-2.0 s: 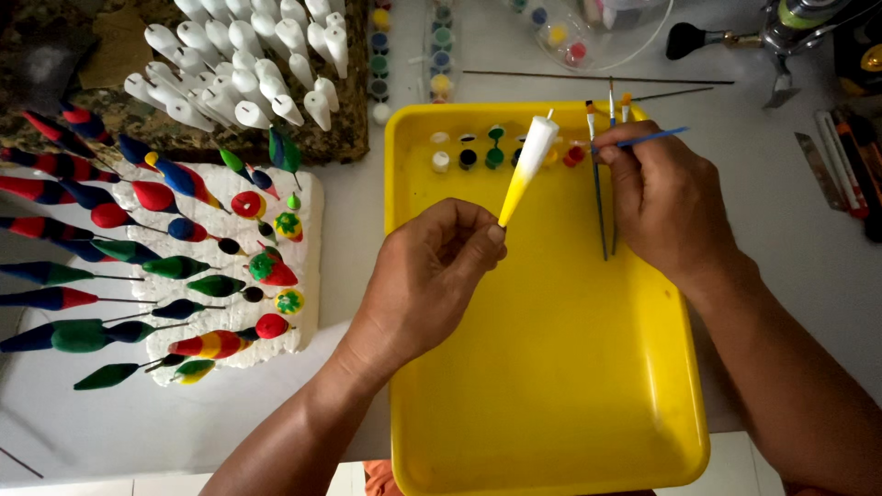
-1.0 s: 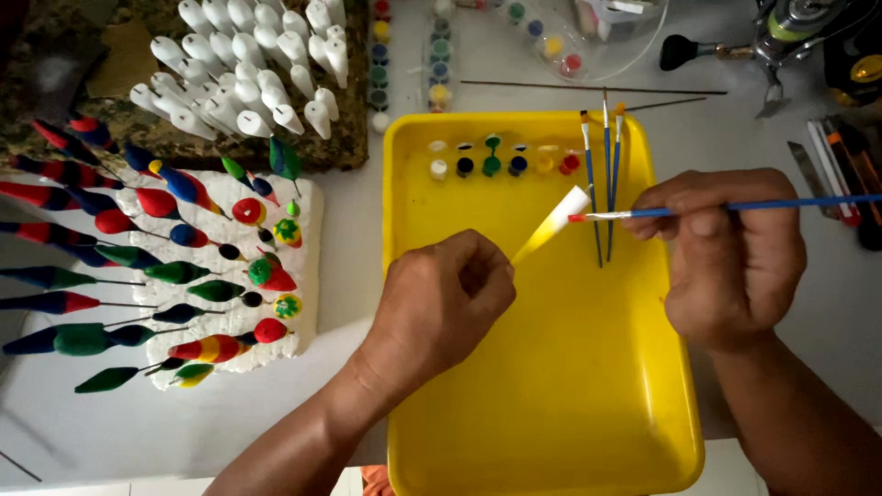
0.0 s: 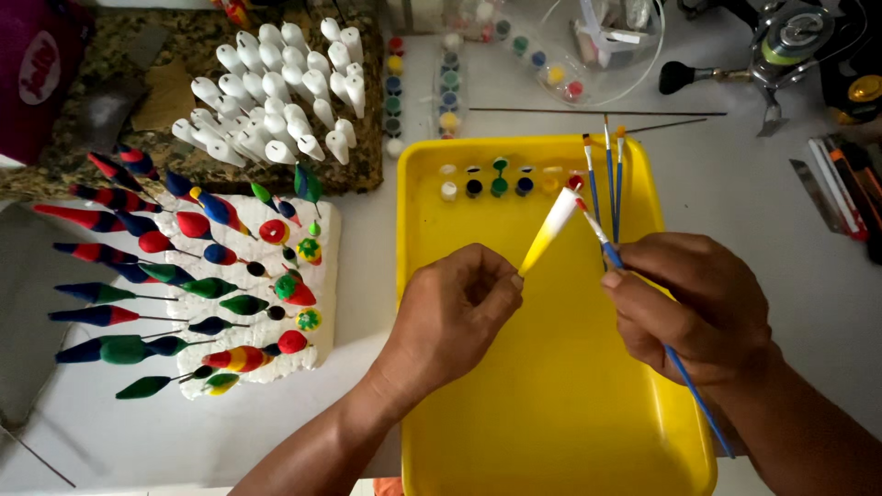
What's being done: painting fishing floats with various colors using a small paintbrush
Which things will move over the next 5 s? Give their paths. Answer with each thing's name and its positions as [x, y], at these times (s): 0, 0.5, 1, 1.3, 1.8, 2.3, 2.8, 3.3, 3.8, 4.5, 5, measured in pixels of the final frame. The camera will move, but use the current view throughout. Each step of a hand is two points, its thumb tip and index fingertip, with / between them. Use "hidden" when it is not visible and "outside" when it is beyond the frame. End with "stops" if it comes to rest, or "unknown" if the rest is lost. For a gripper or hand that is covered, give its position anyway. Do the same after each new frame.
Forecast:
small blue-handled paintbrush: [650, 320] [656, 316] [658, 317] [645, 333] [657, 333] [665, 333] [674, 319] [623, 337] [626, 337] [640, 323] [622, 334]
right hand: [631, 282]/[616, 284] [630, 283]/[621, 277] [631, 290]/[620, 276] [620, 296]/[609, 303] [625, 296]/[620, 297] [627, 303]/[623, 294] [641, 285]/[631, 280] [614, 299]/[590, 299] [602, 304]/[591, 298] [621, 293]/[603, 288] [602, 297]/[587, 298]

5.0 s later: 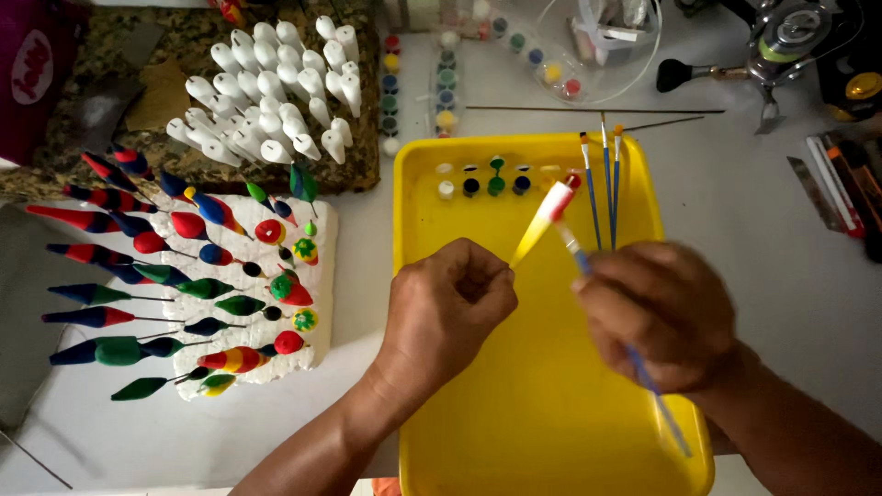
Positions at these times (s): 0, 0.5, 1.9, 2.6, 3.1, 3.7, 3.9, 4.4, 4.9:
tapered fishing float with yellow tip: [540, 223] [539, 223] [543, 224] [548, 228] [544, 225] [556, 233] stops
small blue-handled paintbrush: [620, 331] [620, 346] [640, 359] [658, 323] [614, 348] [738, 200] [738, 222] [740, 231] [744, 211]
right hand: [600, 294]/[585, 295] [604, 325]/[576, 306] [616, 315]/[603, 312] [630, 296]/[618, 283] [597, 311]/[578, 307] [704, 203]/[691, 195] [701, 220]/[682, 210] [706, 232]/[689, 208] [714, 212]/[697, 200]

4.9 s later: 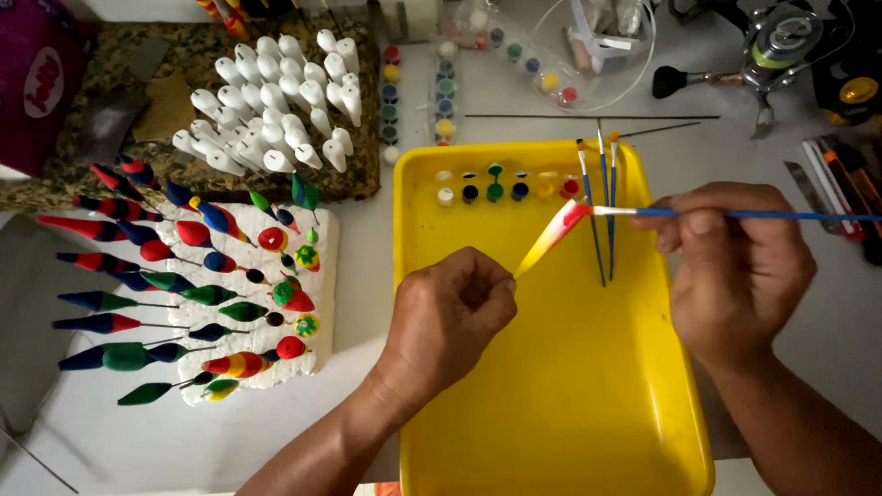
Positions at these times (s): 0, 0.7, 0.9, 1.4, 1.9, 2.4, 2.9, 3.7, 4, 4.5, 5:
tapered fishing float with yellow tip: [549, 237] [540, 232] [540, 231] [542, 233] [541, 231] [540, 234] [541, 231] [532, 218] stops
small blue-handled paintbrush: [730, 214] [599, 343] [639, 348] [643, 325] [617, 333] [646, 328] [637, 346] [709, 179] [670, 176] [626, 167] [618, 166]
left hand: [506, 291]/[501, 292] [500, 289]/[495, 291] [499, 290]/[493, 291] [502, 289]/[495, 292] [499, 291]/[496, 290] [497, 290]/[494, 291] [500, 288]/[493, 290] [502, 270]/[500, 279] [498, 279]/[494, 282] [490, 273]/[493, 278] [487, 265]/[494, 266]
right hand: [701, 215]/[685, 204] [594, 315]/[569, 311] [633, 309]/[603, 309] [623, 294]/[604, 289] [605, 317]/[578, 298] [617, 299]/[604, 287] [611, 324]/[587, 304] [665, 188]/[654, 176] [639, 183]/[627, 180] [602, 173]/[592, 171] [596, 174]/[585, 172]

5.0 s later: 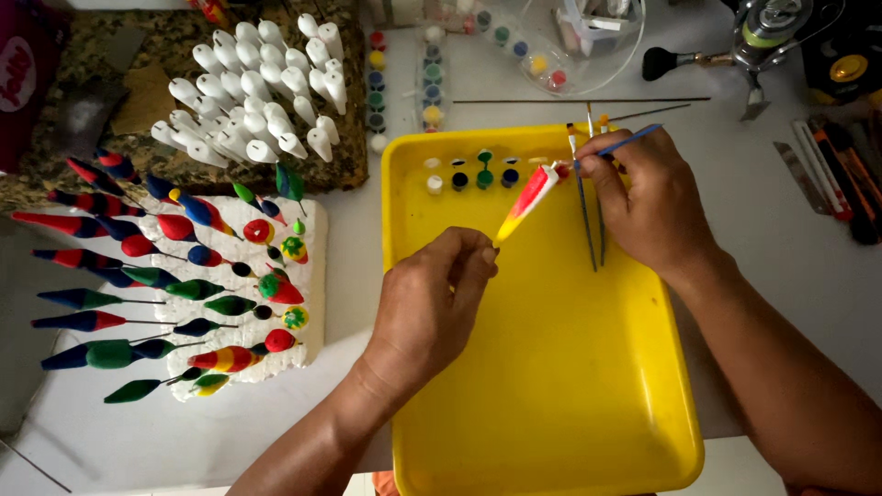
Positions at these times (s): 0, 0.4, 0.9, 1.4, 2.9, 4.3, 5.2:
small blue-handled paintbrush: [612, 147] [621, 144] [623, 144] [700, 187] [628, 301] [612, 315] [639, 305]
left hand: [481, 249]/[488, 251] [480, 247]/[485, 249] [480, 245]/[487, 250] [483, 252]/[481, 263] [491, 258]/[483, 266] [492, 257]/[485, 271] [500, 260]/[501, 270]
right hand: [589, 156]/[578, 154] [598, 150]/[588, 148] [600, 148]/[590, 150] [701, 194]/[685, 189] [609, 273]/[585, 262] [594, 289]/[566, 278] [627, 267]/[599, 265]

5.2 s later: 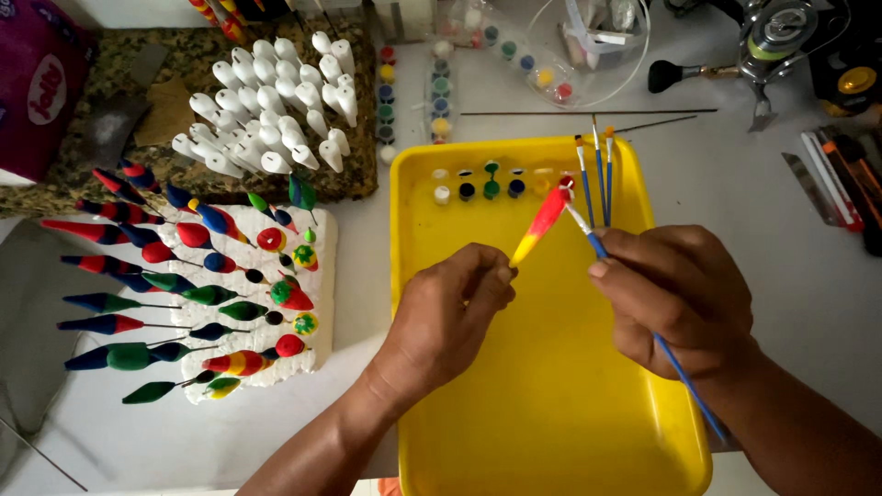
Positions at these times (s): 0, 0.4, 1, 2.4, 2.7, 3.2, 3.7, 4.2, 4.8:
tapered fishing float with yellow tip: [540, 226] [536, 224] [530, 221] [541, 218] [532, 216] [516, 202] [534, 219] stops
small blue-handled paintbrush: [642, 317] [634, 308] [629, 322] [622, 155] [615, 161] [640, 149] [690, 292] [651, 295] [652, 299]
left hand: [506, 271]/[507, 280] [509, 275]/[510, 293] [508, 273]/[509, 291] [501, 266]/[500, 273] [491, 267]/[502, 272] [489, 260]/[506, 274] [508, 270]/[513, 291] stops
right hand: [630, 279]/[603, 277] [630, 276]/[596, 266] [610, 305]/[585, 286] [600, 167]/[595, 172] [590, 172]/[588, 167] [611, 157]/[603, 161] [645, 255]/[638, 256] [626, 269]/[610, 262] [626, 277]/[609, 261]

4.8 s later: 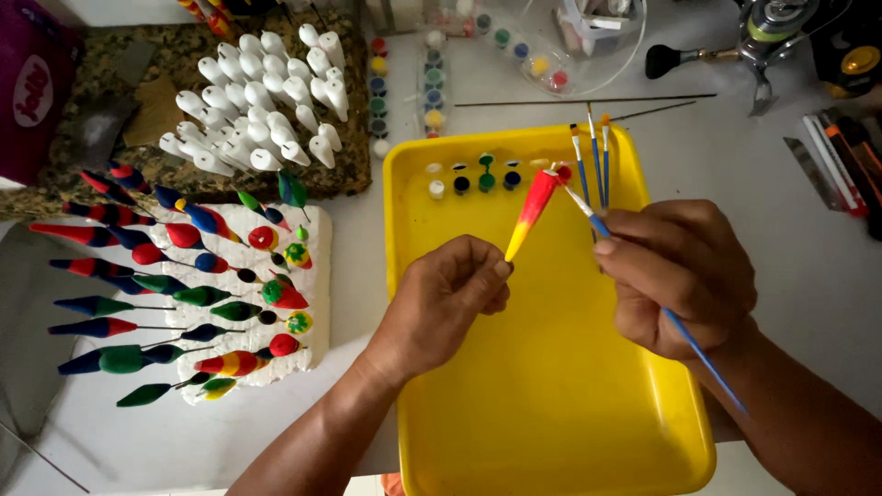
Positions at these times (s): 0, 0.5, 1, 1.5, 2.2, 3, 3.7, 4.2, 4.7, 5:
small blue-handled paintbrush: [649, 291] [631, 318] [642, 308] [626, 315] [654, 303] [663, 287] [639, 296] [644, 286] [622, 315] [641, 301]
right hand: [622, 269]/[605, 253] [602, 288]/[580, 279] [618, 280]/[599, 271] [602, 284]/[577, 276] [611, 270]/[598, 264] [619, 258]/[604, 245] [612, 259]/[592, 253] [609, 254]/[600, 243] [596, 288]/[577, 277] [603, 271]/[584, 263]

